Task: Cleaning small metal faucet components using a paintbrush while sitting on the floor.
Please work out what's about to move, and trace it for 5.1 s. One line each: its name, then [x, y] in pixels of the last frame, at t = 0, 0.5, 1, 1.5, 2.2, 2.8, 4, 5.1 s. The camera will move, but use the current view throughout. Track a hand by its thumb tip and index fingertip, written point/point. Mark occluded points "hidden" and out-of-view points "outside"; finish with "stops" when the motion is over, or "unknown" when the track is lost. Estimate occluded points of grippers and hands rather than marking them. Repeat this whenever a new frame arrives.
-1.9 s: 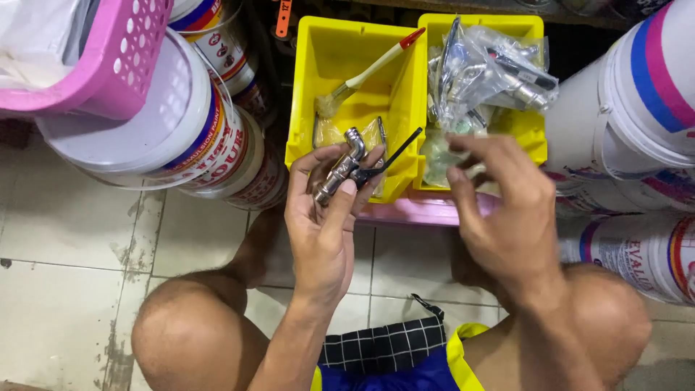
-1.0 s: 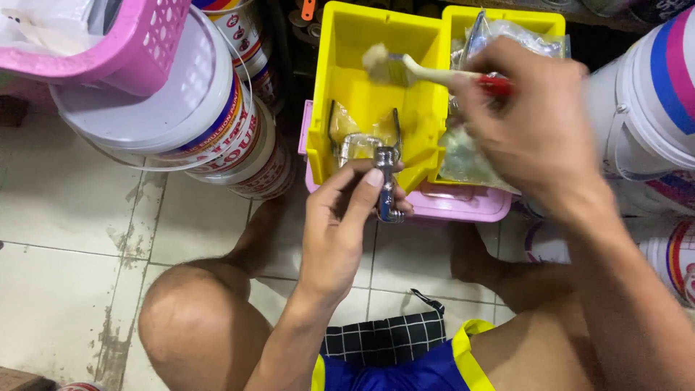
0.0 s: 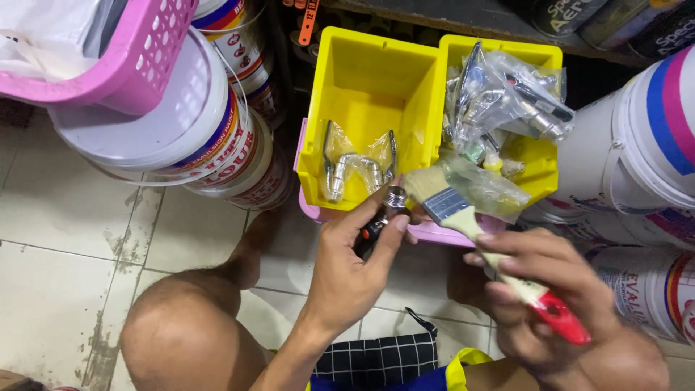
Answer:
chrome faucet with black lever: [384, 217] [406, 219] [391, 215] stops
paintbrush with red-tipped cream handle: [494, 255] [523, 253] [480, 282] [494, 261] [495, 271] [492, 276] [491, 280] [514, 261]
left hand: [403, 226]/[404, 179] [427, 234]/[426, 183] [406, 231]/[411, 174] [414, 231]/[418, 179] [414, 231]/[416, 179] [409, 234]/[410, 176] [405, 233]/[407, 175] [412, 229]/[410, 180]
right hand: [496, 296]/[507, 267] [481, 235]/[462, 202] [444, 267]/[439, 230] [459, 241]/[452, 208] [457, 254]/[447, 222] [452, 259]/[444, 225] [453, 265]/[442, 231] [473, 241]/[469, 219]

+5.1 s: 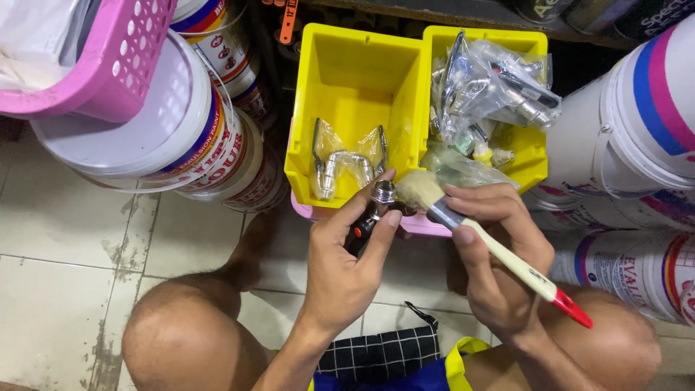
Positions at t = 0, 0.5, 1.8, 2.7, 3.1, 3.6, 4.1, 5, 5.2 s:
paintbrush with red-tipped cream handle: [493, 247] [482, 257] [481, 252] [484, 259] [481, 258] [478, 268] stops
left hand: [396, 222]/[393, 175] [391, 223]/[396, 176] [397, 228]/[406, 181] [386, 227]/[389, 170] [387, 222]/[395, 171] [379, 222]/[385, 171] [372, 221]/[381, 163] [383, 219]/[388, 177] [384, 221]/[387, 181]
right hand: [458, 231]/[453, 210] [444, 245]/[442, 221] [442, 238]/[440, 215] [447, 243]/[442, 220] [444, 243]/[440, 220] [439, 253]/[435, 232] [442, 249]/[439, 228] stops

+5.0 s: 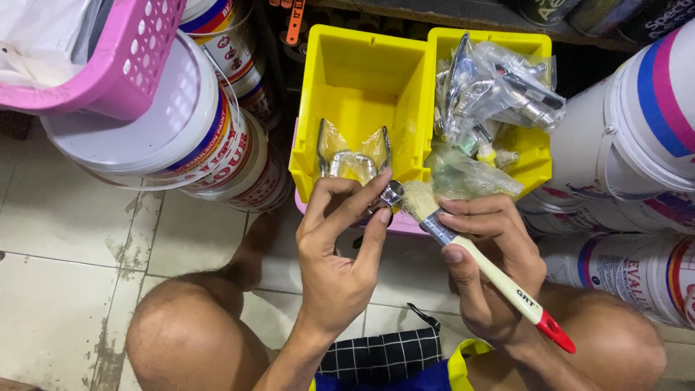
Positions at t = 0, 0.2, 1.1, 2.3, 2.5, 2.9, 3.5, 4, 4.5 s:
chrome faucet with black lever: [381, 201] [379, 202] [375, 201] [370, 205] [369, 204] [379, 205] [392, 225] [380, 236] [385, 252]
paintbrush with red-tipped cream handle: [485, 264] [485, 265] [482, 266] [489, 260] [489, 259] [491, 259] [503, 254] [504, 264] [497, 274]
left hand: [386, 217]/[391, 176] [387, 219]/[390, 179] [384, 216]/[388, 177] [383, 214]/[384, 183] [382, 215]/[384, 183] [381, 216]/[386, 183] [387, 229]/[398, 193] [380, 240]/[403, 218] [381, 249]/[413, 248]
right hand: [447, 247]/[444, 227] [446, 248]/[443, 227] [443, 249]/[439, 229] [446, 246]/[443, 226] [447, 244]/[445, 224] [448, 245]/[445, 225] [466, 237]/[460, 212] [472, 249]/[459, 231] [475, 270]/[460, 249]

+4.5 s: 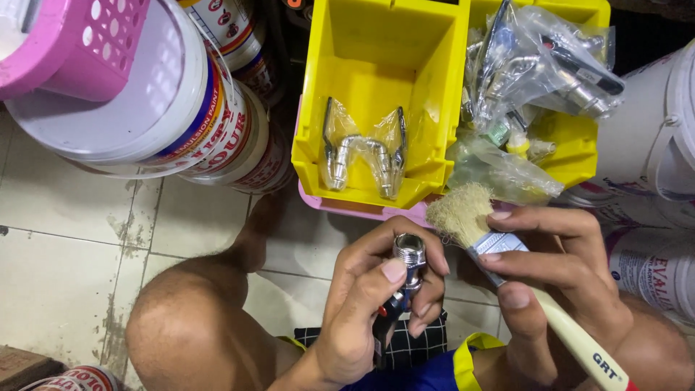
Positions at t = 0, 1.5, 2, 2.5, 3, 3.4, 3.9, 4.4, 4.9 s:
chrome faucet with black lever: [404, 272] [403, 275] [456, 280] [464, 288] [464, 289] [463, 292] [463, 295] [462, 296] [456, 287]
paintbrush with red-tipped cream handle: [539, 300] [485, 319] [544, 309] [559, 312] [560, 314] [560, 315] [560, 316] [560, 319] [555, 314]
left hand: [400, 269]/[438, 266] [394, 289]/[424, 249] [417, 301]/[443, 215] [417, 310]/[441, 229] [418, 311]/[442, 234] [419, 312]/[440, 236] [423, 316]/[444, 244] [416, 309]/[440, 245] [410, 307]/[435, 236]
right hand: [510, 292]/[492, 265] [441, 304]/[428, 250] [515, 288]/[506, 257] [528, 284]/[511, 257] [529, 288]/[515, 259] [528, 290]/[512, 260] [528, 292]/[510, 263] [528, 292]/[510, 265] [520, 290]/[496, 264]

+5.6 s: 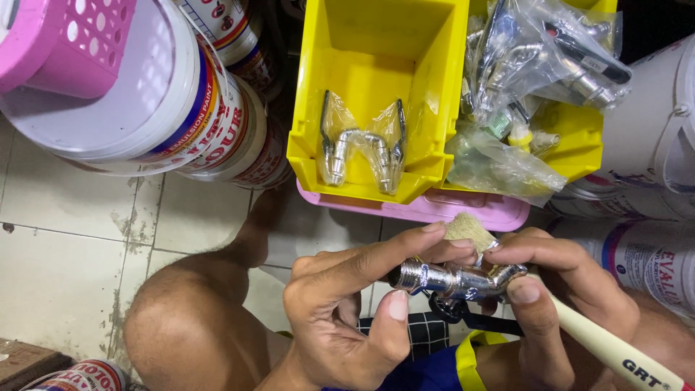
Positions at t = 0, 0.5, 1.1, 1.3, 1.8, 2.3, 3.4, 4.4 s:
chrome faucet with black lever: [456, 282] [456, 280] [454, 272] [455, 273] [451, 268] [445, 264] [462, 262] [464, 264]
paintbrush with red-tipped cream handle: [560, 313] [560, 313] [571, 309] [572, 301] [564, 314] [545, 319] [544, 305] [548, 308]
left hand: [404, 305]/[434, 235] [402, 304]/[432, 229] [401, 290]/[429, 214] [398, 287]/[430, 216] [426, 298]/[433, 211] [427, 292]/[431, 202] [435, 282]/[446, 255] [435, 287]/[445, 263]
right hand: [522, 285]/[499, 258] [521, 287]/[501, 257] [514, 278]/[486, 251] [510, 270]/[482, 245] [512, 280]/[489, 253] [495, 286]/[487, 258] [485, 269]/[477, 242] [488, 273]/[479, 245]

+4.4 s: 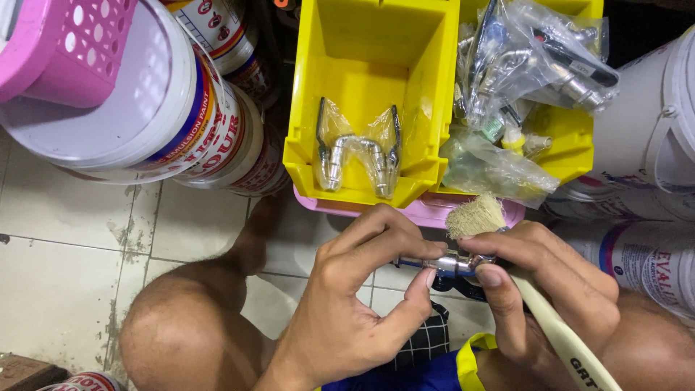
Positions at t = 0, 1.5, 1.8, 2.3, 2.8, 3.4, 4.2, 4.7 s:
chrome faucet with black lever: [456, 265] [513, 244] [511, 246] [505, 247] [503, 250] [508, 244] [387, 256] [385, 234]
paintbrush with red-tipped cream handle: [539, 306] [652, 313] [662, 318] [652, 315] [654, 321] [663, 315] [576, 354] [554, 334]
left hand: [428, 287]/[437, 263] [271, 250]/[268, 241] [265, 252]/[260, 235] [272, 249]/[268, 245] [274, 244]/[269, 239] [289, 247]/[288, 242] [400, 298]/[392, 226] [392, 273]/[381, 216]
right hand: [481, 273]/[472, 246] [589, 254]/[565, 224] [591, 254]/[561, 223] [585, 251]/[547, 223] [585, 254]/[549, 225] [591, 250]/[548, 216] [500, 294]/[493, 257] outside

